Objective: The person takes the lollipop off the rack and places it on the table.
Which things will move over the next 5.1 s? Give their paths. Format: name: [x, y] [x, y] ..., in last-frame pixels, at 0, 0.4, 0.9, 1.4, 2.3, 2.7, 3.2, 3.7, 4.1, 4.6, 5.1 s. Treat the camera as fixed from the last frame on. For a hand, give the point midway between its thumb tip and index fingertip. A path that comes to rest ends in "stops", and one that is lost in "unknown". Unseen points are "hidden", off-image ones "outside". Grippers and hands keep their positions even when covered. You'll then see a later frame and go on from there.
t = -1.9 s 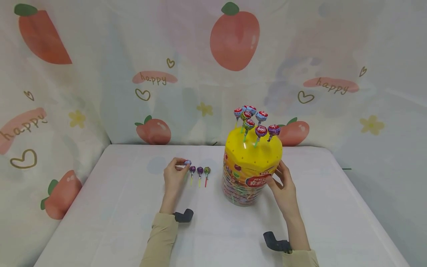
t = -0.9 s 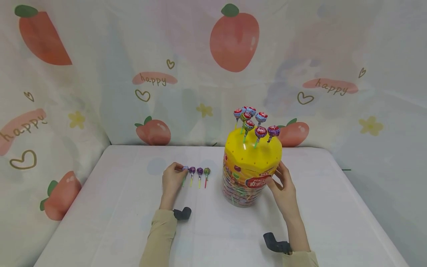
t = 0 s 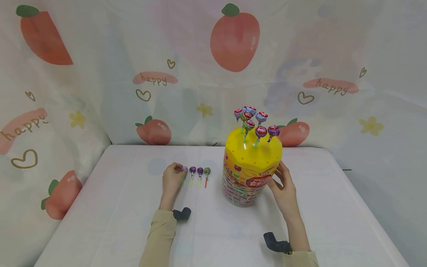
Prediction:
left hand: [192, 168] [192, 167] [195, 163] [202, 158] [218, 141] [230, 135] [246, 132] [252, 129] [254, 128] [252, 125] [246, 126]

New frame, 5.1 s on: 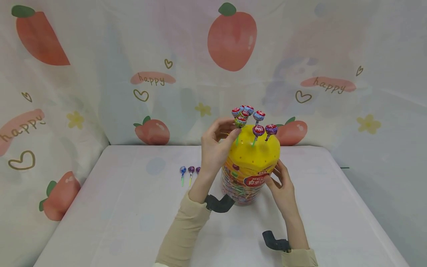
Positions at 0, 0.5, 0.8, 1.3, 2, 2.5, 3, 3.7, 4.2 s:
green lollipop: [240, 122] [221, 135] [214, 142] [196, 153] [176, 159] [176, 165] [177, 168] stops
left hand: [244, 126] [227, 138] [221, 145] [203, 154] [184, 161] [183, 167] [184, 169] [182, 170] [186, 167]

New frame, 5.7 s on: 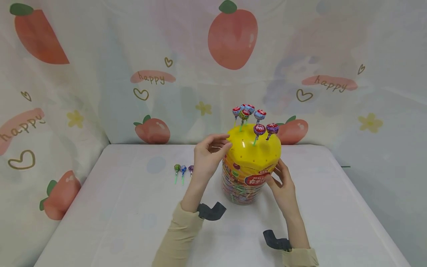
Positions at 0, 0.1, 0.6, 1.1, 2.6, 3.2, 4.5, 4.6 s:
purple lollipop with green stick: [259, 130] [259, 130] [259, 130] [258, 130] [229, 138] [204, 149] [174, 158] [174, 159]
left hand: [237, 140] [241, 139] [261, 134] [265, 131] [236, 138] [212, 149] [183, 158] [182, 159]

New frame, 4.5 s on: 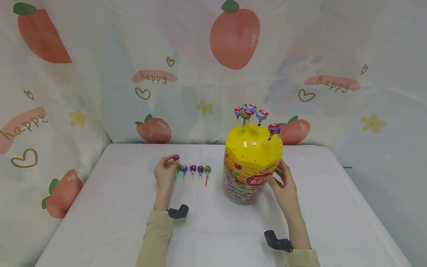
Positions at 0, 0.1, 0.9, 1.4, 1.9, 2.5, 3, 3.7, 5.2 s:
purple lollipop with green stick: [175, 158] [175, 159] [172, 165] [172, 166] [172, 165] hidden hidden [172, 167] [172, 167]
left hand: [184, 158] [183, 159] [179, 165] [179, 166] [180, 163] [189, 152] [201, 142] [221, 129] [277, 132]

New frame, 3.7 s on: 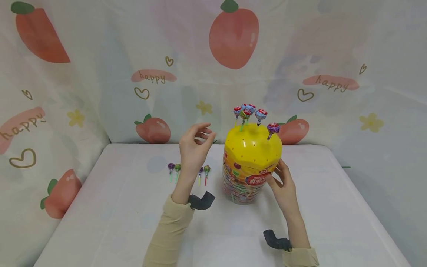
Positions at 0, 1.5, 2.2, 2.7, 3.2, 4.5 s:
purple lollipop: [273, 129] [273, 129] [273, 128] [272, 130] [250, 150] [209, 185]
left hand: [220, 129] [276, 131] [278, 130] [276, 131] [256, 152] [216, 187]

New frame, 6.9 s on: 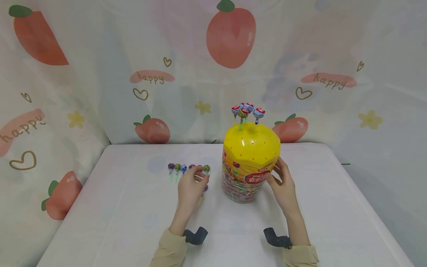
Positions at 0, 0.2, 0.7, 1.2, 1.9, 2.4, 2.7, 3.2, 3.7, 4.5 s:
green lollipop: [244, 113] [244, 113] [244, 113] [244, 113] [243, 114] [243, 113] [241, 110] [238, 113] [225, 136] [206, 167]
left hand: [214, 171] [218, 164] [232, 145] [237, 129] [249, 117] [249, 116] [248, 113] [245, 117] [232, 139] [213, 170]

